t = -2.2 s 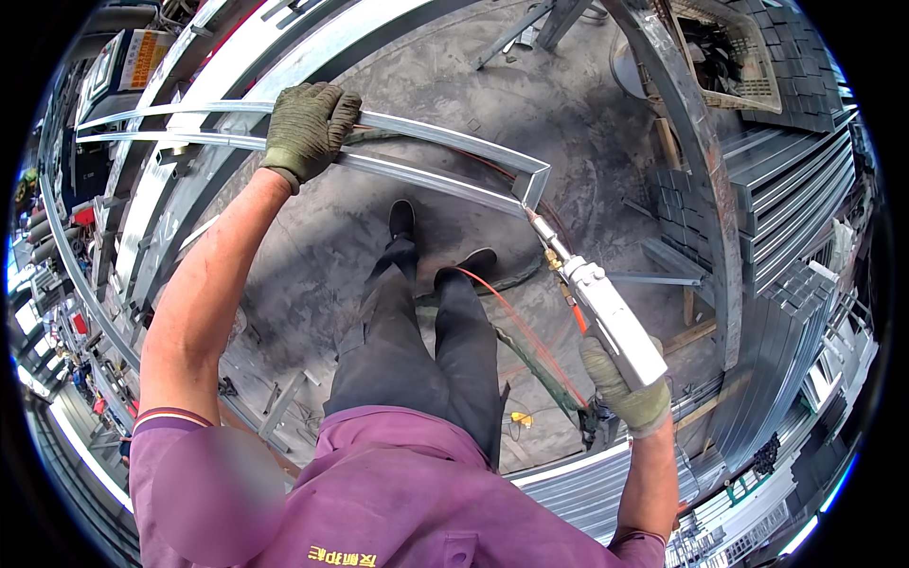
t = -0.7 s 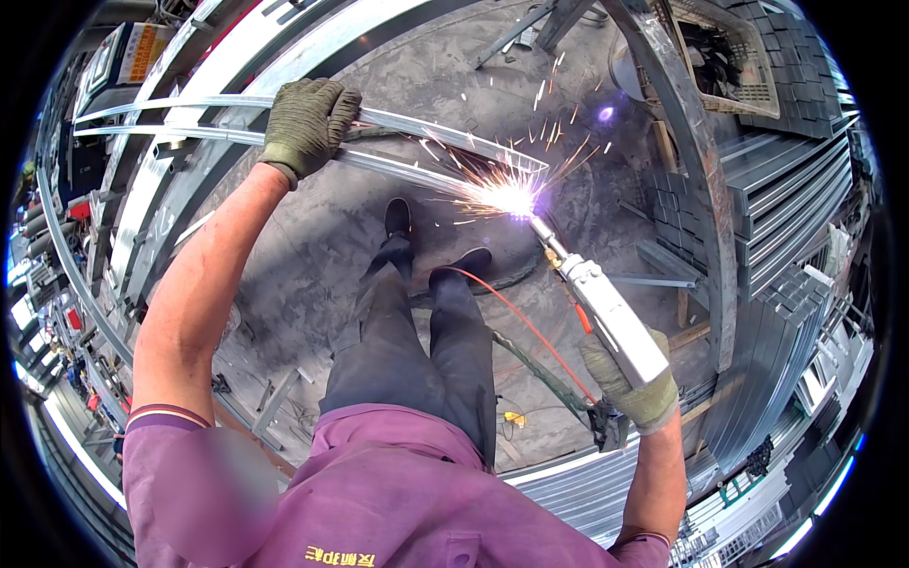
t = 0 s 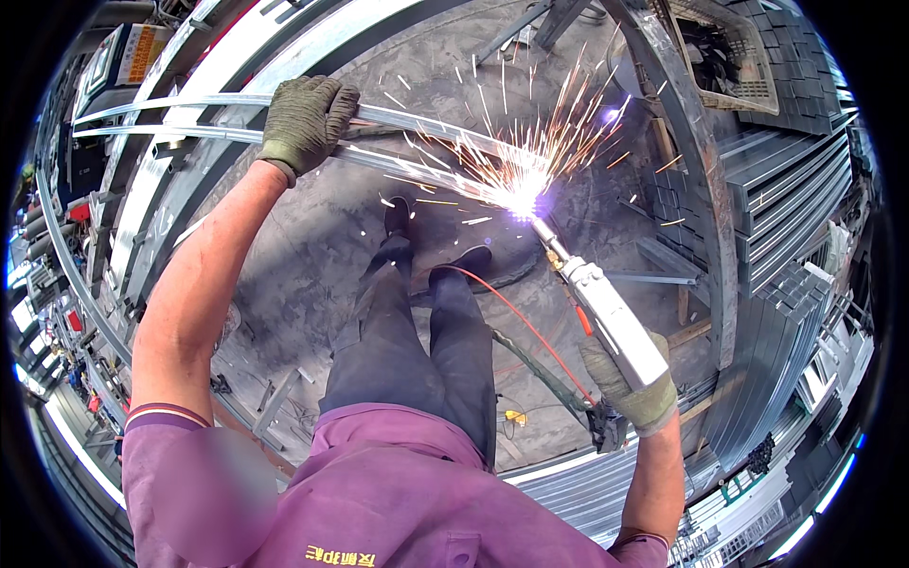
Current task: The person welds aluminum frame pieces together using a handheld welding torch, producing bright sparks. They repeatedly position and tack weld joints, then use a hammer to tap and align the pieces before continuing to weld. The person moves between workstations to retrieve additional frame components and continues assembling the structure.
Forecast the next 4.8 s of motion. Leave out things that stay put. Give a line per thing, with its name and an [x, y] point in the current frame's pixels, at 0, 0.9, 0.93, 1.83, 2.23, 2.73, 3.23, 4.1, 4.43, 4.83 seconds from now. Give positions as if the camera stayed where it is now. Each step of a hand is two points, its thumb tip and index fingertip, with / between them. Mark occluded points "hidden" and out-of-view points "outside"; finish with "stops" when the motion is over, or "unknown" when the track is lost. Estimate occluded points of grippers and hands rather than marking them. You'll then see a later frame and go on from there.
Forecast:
long narrow metal frame: [317, 129] [316, 129] [316, 129] [317, 108] [319, 94] [320, 96] [328, 92] [328, 97] stops
white handheld welding torch: [606, 314] [605, 321] [604, 321] [587, 322] [573, 305] [566, 282] [565, 272] [577, 265] stops
left hand: [350, 99]/[343, 97] [350, 97]/[344, 97] [350, 97]/[343, 97] [356, 158]/[379, 88] [372, 126]/[390, 68] [386, 113]/[389, 67] [394, 107]/[392, 87] [387, 78]/[369, 78] [389, 79]/[367, 81] [393, 77]/[364, 85]
right hand: [584, 366]/[591, 335] [582, 368]/[590, 342] [582, 367]/[590, 341] [549, 356]/[560, 340] [535, 336]/[548, 315] [518, 315]/[527, 299] [522, 312]/[533, 283] [539, 295]/[541, 287] [530, 304]/[541, 280] [531, 302]/[540, 281]

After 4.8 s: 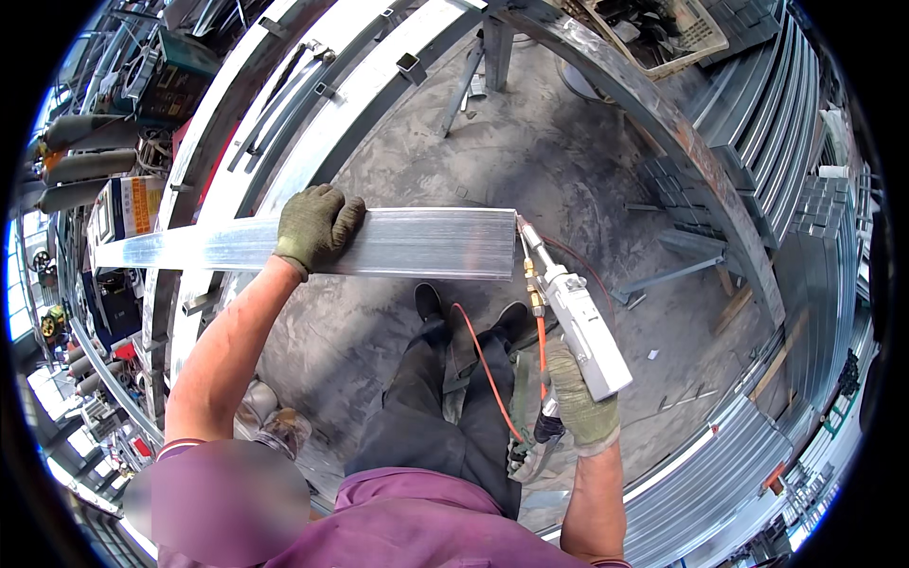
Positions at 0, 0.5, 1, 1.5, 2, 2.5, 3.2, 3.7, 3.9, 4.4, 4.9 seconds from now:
white handheld welding torch: [578, 317] [578, 316] [578, 318] [576, 318] [575, 315] [575, 317] [573, 322] [573, 326] [573, 327] [571, 331] [571, 335]

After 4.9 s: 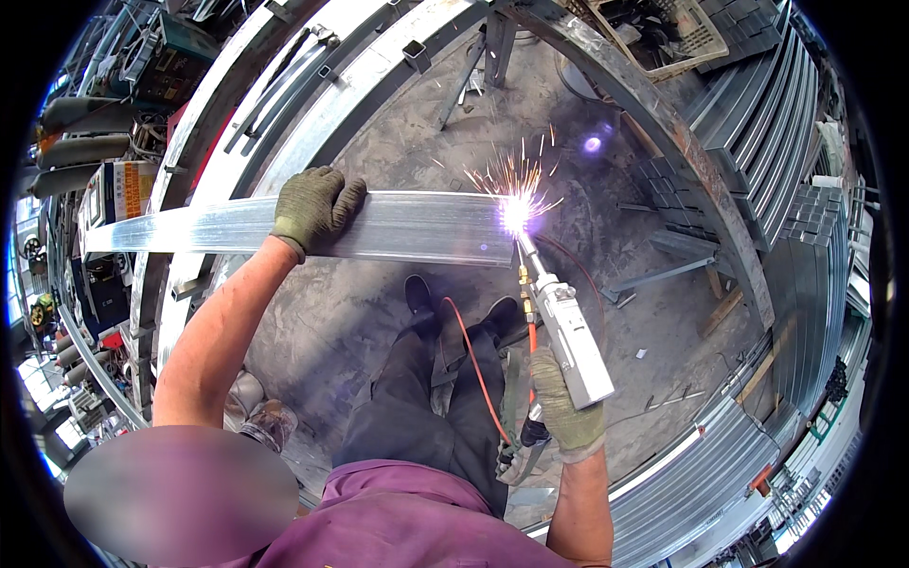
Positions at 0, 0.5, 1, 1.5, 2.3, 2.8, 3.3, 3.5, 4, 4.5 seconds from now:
white handheld welding torch: [567, 327] [566, 331] [565, 336] [564, 340] [563, 345] [561, 350] [559, 353] [558, 355] [556, 358] [554, 362]
right hand: [533, 368]/[538, 348] [530, 372]/[539, 351] [530, 376]/[538, 355] [529, 379]/[536, 359] [527, 382]/[534, 363] [526, 387]/[532, 368] [526, 387]/[533, 370] [525, 391]/[531, 375] [523, 392]/[530, 377] [522, 402]/[526, 384]

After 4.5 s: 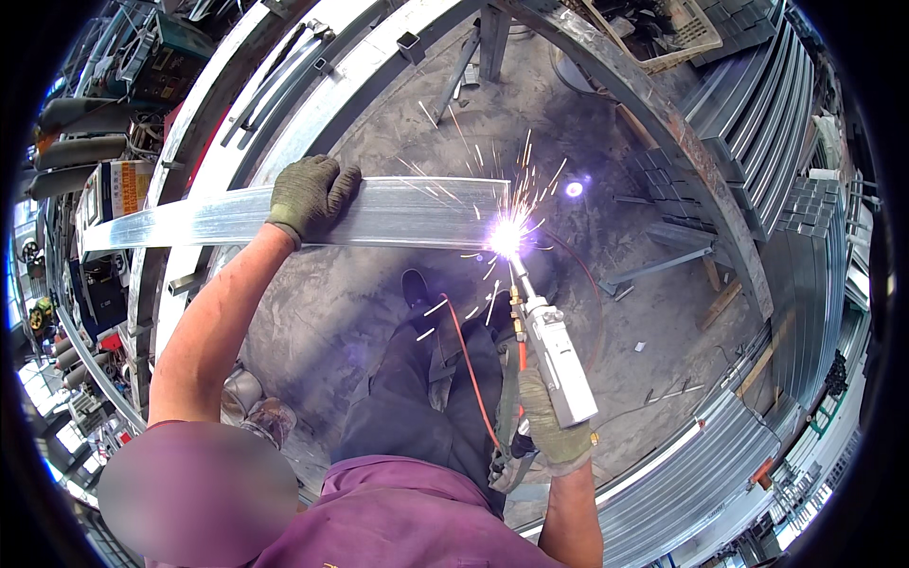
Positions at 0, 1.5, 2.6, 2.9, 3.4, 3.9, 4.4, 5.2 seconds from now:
long narrow metal frame: [305, 213] [306, 212] [284, 243] [279, 234] [292, 216] [294, 217] [299, 163] [311, 195]
white handheld welding torch: [551, 349] [542, 357] [571, 358] [580, 353] [575, 364] [571, 364] [562, 363] [568, 350]
left hand: [355, 174]/[333, 185] [355, 173]/[333, 186] [327, 258]/[339, 201] [323, 246]/[343, 191] [330, 210]/[345, 198] [318, 248]/[339, 183] [321, 193]/[347, 132] [346, 212]/[335, 167]
right hand: [519, 391]/[524, 372] [516, 395]/[520, 378] [541, 380]/[550, 360] [547, 379]/[554, 359] [543, 385]/[555, 371] [541, 382]/[552, 373] [532, 391]/[539, 381] [545, 383]/[544, 373]

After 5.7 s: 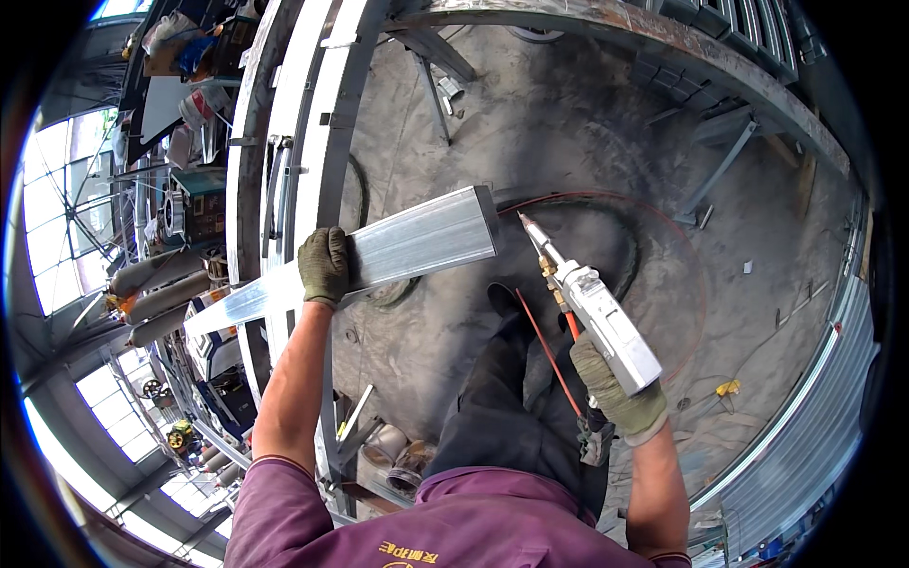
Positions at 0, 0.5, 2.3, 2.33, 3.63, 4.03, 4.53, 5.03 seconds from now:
long narrow metal frame: [334, 266] [331, 269] [283, 289] [280, 288] [335, 264] stops
white handheld welding torch: [598, 314] [600, 287] [374, 159] [372, 159] [309, 183] stops
ball-peen hammer with silver handle: hidden hidden [294, 169] [294, 169] [544, 296] [558, 308] [574, 312] [572, 306]
left hand: [336, 230]/[336, 237] [345, 237]/[346, 240] [419, 235]/[390, 195] [417, 234]/[386, 194] [351, 227]/[356, 220] [346, 227]/[350, 221] [349, 228]/[352, 221] [352, 230]/[357, 224]
right hand: [576, 358]/[579, 348] [578, 334]/[577, 316] [267, 179]/[283, 164] [258, 184]/[273, 165] [539, 315]/[546, 324] [558, 303]/[542, 334] [564, 308]/[549, 335] [554, 303]/[544, 329]

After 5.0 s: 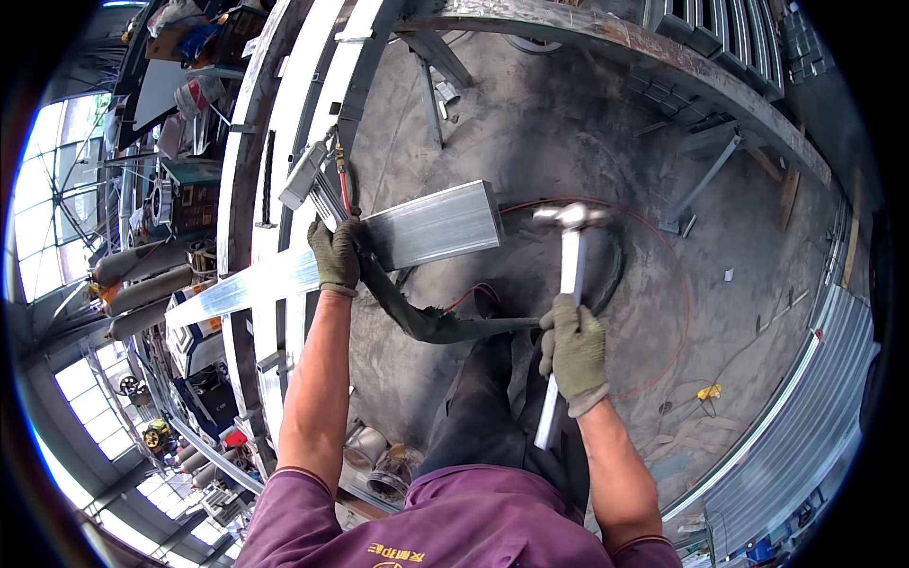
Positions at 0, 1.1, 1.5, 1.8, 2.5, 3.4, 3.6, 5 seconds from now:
long narrow metal frame: [332, 257] [328, 256] [330, 259] [330, 260] [313, 263] [283, 280] [282, 281] [335, 263]
white handheld welding torch: [308, 177] [307, 177] [306, 180] [306, 179] [325, 179] [395, 209] [388, 187] [737, 252]
ball-peen hammer with silver handle: [568, 301] [551, 278] [551, 318] [564, 309] [560, 294] [297, 130] [279, 146] [279, 146]
left hand: [351, 223]/[355, 217] [350, 224]/[354, 218] [348, 224]/[352, 218] [348, 224]/[351, 217] [372, 220]/[365, 216] [409, 228]/[387, 216] [409, 230]/[389, 219] [368, 213]/[364, 224]
right hand: [552, 297]/[541, 323] [537, 268]/[531, 301] [539, 311]/[533, 342] [544, 305]/[539, 334] [542, 283]/[544, 292] [284, 147]/[310, 120] [267, 168]/[292, 162] [696, 288]/[697, 242]

